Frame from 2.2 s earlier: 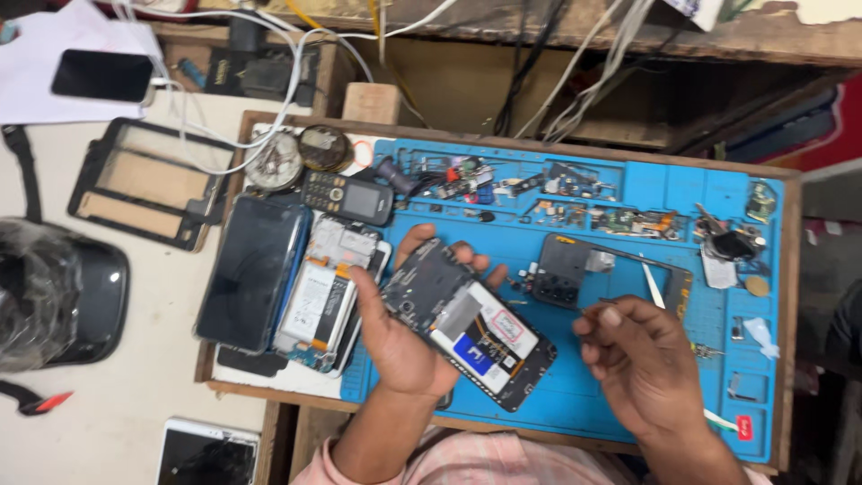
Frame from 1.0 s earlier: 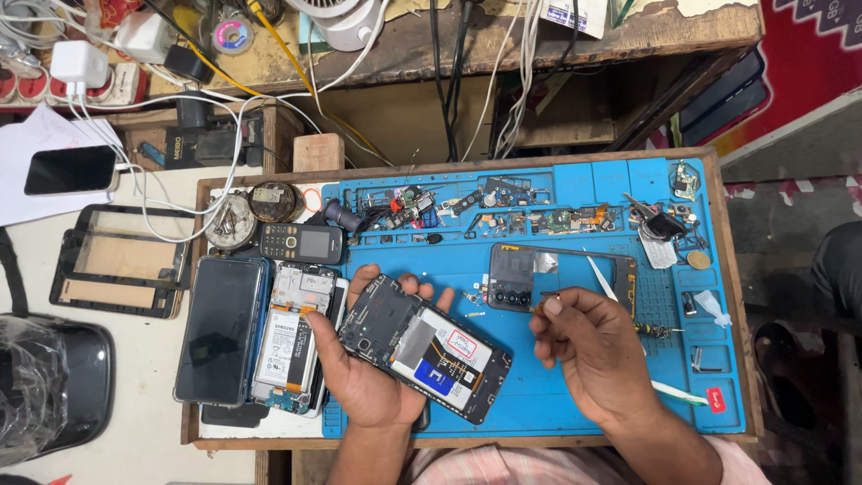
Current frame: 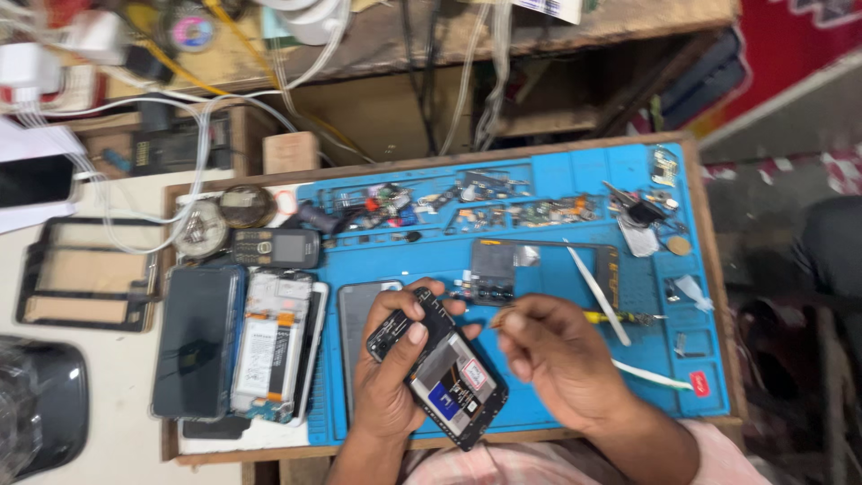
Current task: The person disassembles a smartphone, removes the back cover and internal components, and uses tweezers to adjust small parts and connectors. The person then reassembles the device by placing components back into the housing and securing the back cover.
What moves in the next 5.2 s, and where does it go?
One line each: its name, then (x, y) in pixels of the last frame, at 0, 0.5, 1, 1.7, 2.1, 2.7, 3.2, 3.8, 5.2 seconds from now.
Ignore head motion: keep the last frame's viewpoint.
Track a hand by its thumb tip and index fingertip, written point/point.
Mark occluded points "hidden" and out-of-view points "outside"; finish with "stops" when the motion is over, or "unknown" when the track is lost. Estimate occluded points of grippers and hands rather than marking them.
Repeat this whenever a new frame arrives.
opened smartphone with blue battery label: (442, 369) (470, 367) (474, 359) (460, 375) (457, 383) (463, 386) (455, 405) (450, 414) (453, 412)
metal tweezers: (599, 296) (599, 296) (599, 296) (594, 277) (608, 280) (684, 336) (596, 274) (594, 278) (594, 284)
left hand: (422, 329)/(420, 314) (465, 329)/(459, 315) (471, 324)/(467, 313) (460, 313)/(458, 303) (463, 318)/(458, 310) (468, 322)/(462, 315) (463, 318)/(458, 309) (462, 322)/(455, 308) (466, 323)/(463, 312)
right hand: (515, 315)/(501, 324) (491, 322)/(476, 325) (489, 318)/(479, 316) (589, 303)/(601, 275) (601, 302)/(608, 270) (610, 310)/(604, 283) (519, 290)/(525, 271) (509, 303)/(525, 287) (509, 307)/(522, 290)

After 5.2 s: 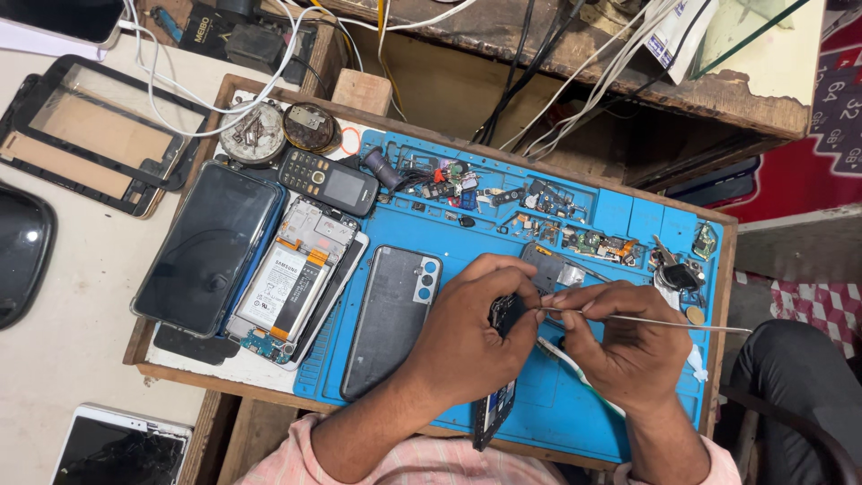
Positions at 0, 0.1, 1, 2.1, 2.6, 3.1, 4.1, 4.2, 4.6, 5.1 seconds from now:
opened smartphone with blue battery label: (493, 400) (492, 400) (514, 374) (507, 375) stops
metal tweezers: (646, 321) (646, 319) (624, 337) (592, 387) stops
left hand: (532, 317)/(531, 305) (535, 317)/(531, 306) (536, 309)/(539, 300) (526, 296)/(527, 295) (523, 297)/(526, 297) (521, 295)/(519, 299) (519, 301)/(520, 302) stops
right hand: (566, 316)/(591, 303) (568, 316)/(593, 304) (586, 310)/(586, 298) (549, 331)/(564, 333) stops

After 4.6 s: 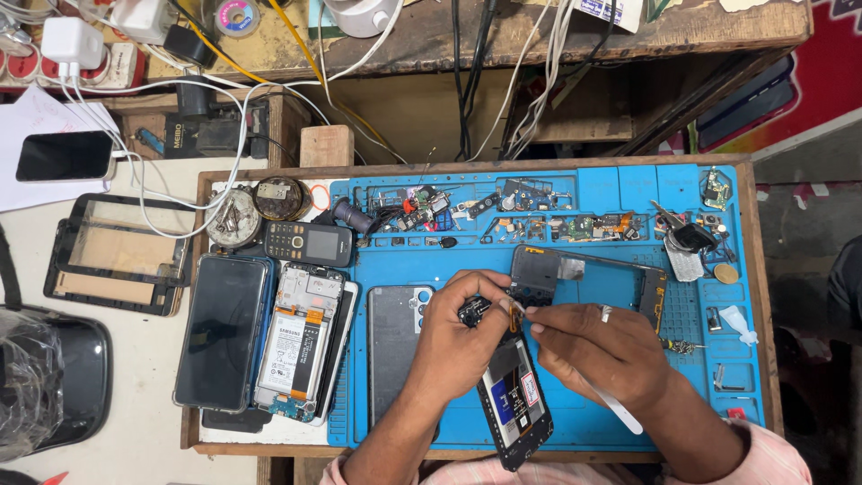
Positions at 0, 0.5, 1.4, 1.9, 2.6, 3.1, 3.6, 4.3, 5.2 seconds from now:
opened smartphone with blue battery label: (509, 387) (509, 388) (509, 388) (508, 388) (507, 386) (506, 386) (505, 380) (479, 305) (474, 405)
metal tweezers: (590, 383) (587, 381) (589, 379) (593, 375) (518, 290) (513, 290) (547, 267) hidden (567, 301)
left hand: (504, 305)/(507, 308) (503, 307)/(504, 307) (503, 305)/(506, 309) (501, 307)/(504, 310) (497, 306)/(504, 297) (497, 302)/(505, 296) (500, 305)/(499, 307) (496, 288)/(498, 292) (418, 375)/(426, 366)
right hand: (537, 333)/(541, 330) (535, 333)/(540, 332) (535, 335)/(540, 334) (542, 329)/(551, 333) (523, 302)/(516, 282) (515, 305)/(511, 283) (558, 288)/(567, 272) (527, 321)/(524, 287) (482, 452)/(494, 359)

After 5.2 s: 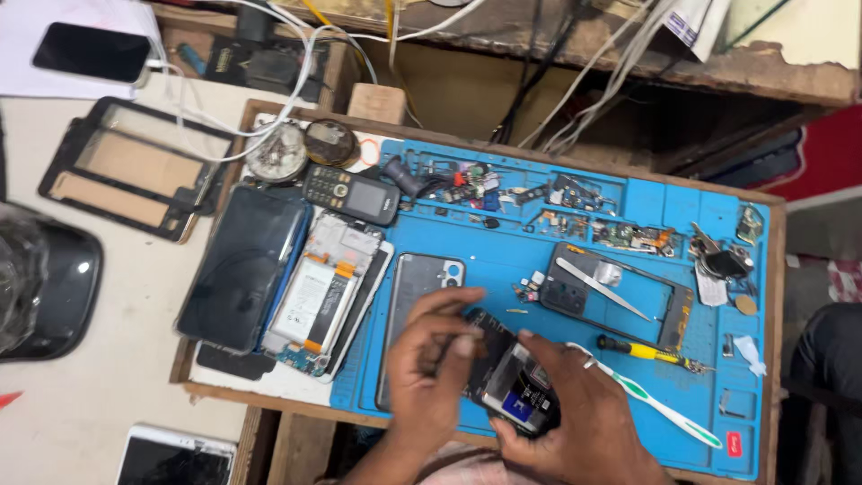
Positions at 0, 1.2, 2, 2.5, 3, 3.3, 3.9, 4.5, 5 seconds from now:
opened smartphone with blue battery label: (509, 375) (527, 378) (487, 410) (487, 410) (487, 410) (487, 410) (487, 410) (487, 410) hidden
dark gray phone back cover: (415, 303) (415, 303) (470, 373) (534, 381) (540, 392) (520, 376) (512, 370) (519, 381) (525, 395)
small orange flex cable: hidden hidden hidden hidden (547, 352) (540, 352) (529, 352) (517, 352) (521, 358)
left hand: (465, 335)/(473, 328) (391, 315)/(396, 310) (371, 342)/(379, 334) (518, 351)/(525, 349) (536, 350)/(541, 342) (489, 343)/(489, 300) (474, 316)/(477, 290) (465, 330)/(467, 297) (499, 353)/(509, 338)
right hand: (503, 425)/(530, 335) (465, 440)/(457, 392) (554, 453)/(542, 433) (604, 416)/(603, 401) (554, 366)/(560, 337) (566, 347)/(574, 334) (532, 348)/(542, 338) (532, 348)/(536, 337) (537, 356)/(538, 348)

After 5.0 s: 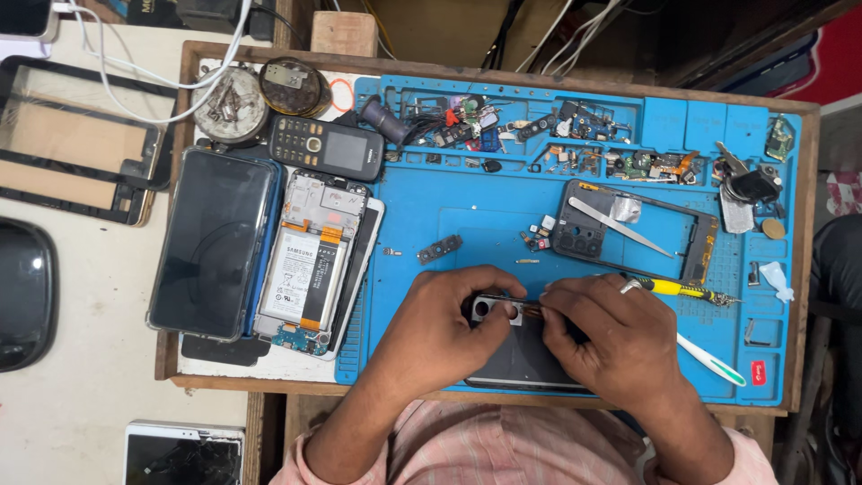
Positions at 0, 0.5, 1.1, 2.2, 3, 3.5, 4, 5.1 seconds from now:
dark gray phone back cover: (536, 350) (538, 350) (540, 348) (565, 362) (554, 359) (552, 350) (555, 344) (558, 352)
left hand: (507, 309)/(517, 291) (504, 307)/(520, 295) (497, 305)/(517, 293) (494, 312)/(514, 300) (492, 307)/(512, 299) (486, 303)/(507, 291) (480, 296)/(500, 284) (503, 318)/(507, 301)
right hand: (547, 307)/(548, 299) (548, 312)/(554, 305) (547, 308)/(549, 287) (558, 323)/(553, 304) (544, 322)/(546, 302) (563, 314)/(555, 286) (588, 302)/(584, 303) (592, 316)/(588, 298)

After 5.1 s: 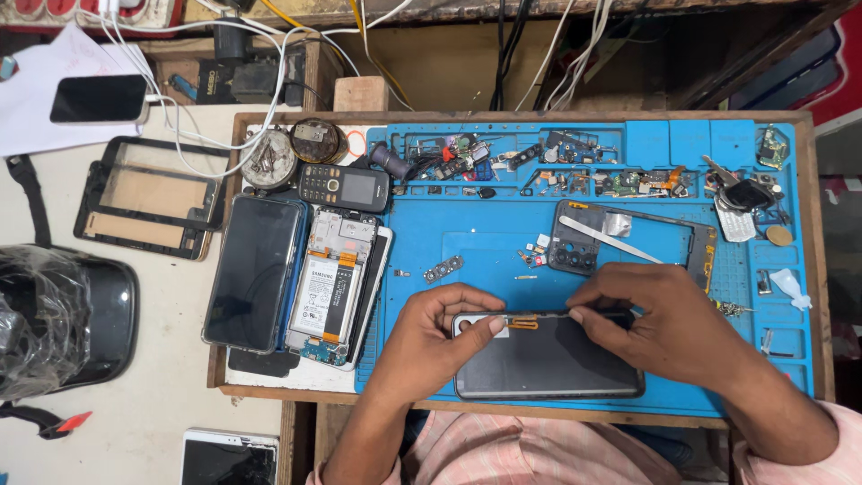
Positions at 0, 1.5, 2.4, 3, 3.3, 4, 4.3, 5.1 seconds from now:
dark gray phone back cover: (548, 354) (473, 386) (510, 373) (538, 347) (543, 344) (551, 334) (553, 335) (555, 340)
small orange flex cable: (523, 323) (460, 359) (497, 346) (524, 321) (529, 318) (530, 311) (536, 308) (539, 311)
tiny gold strip part: (525, 278) hidden hidden (756, 311) outside (812, 303) (705, 294) (707, 280)
left hand: (498, 325)/(502, 310) (434, 359)/(440, 346) (471, 338)/(475, 330) (497, 316)/(497, 305) (501, 323)/(504, 296) (523, 355)/(507, 292) (523, 395)/(516, 290) (522, 388)/(515, 296)
right hand: (576, 319)/(573, 304) (510, 277)/(503, 263) (648, 276)/(645, 267) (784, 314)/(778, 300) outside outside/(857, 300) (740, 305)/(733, 288) (729, 287)/(729, 276)

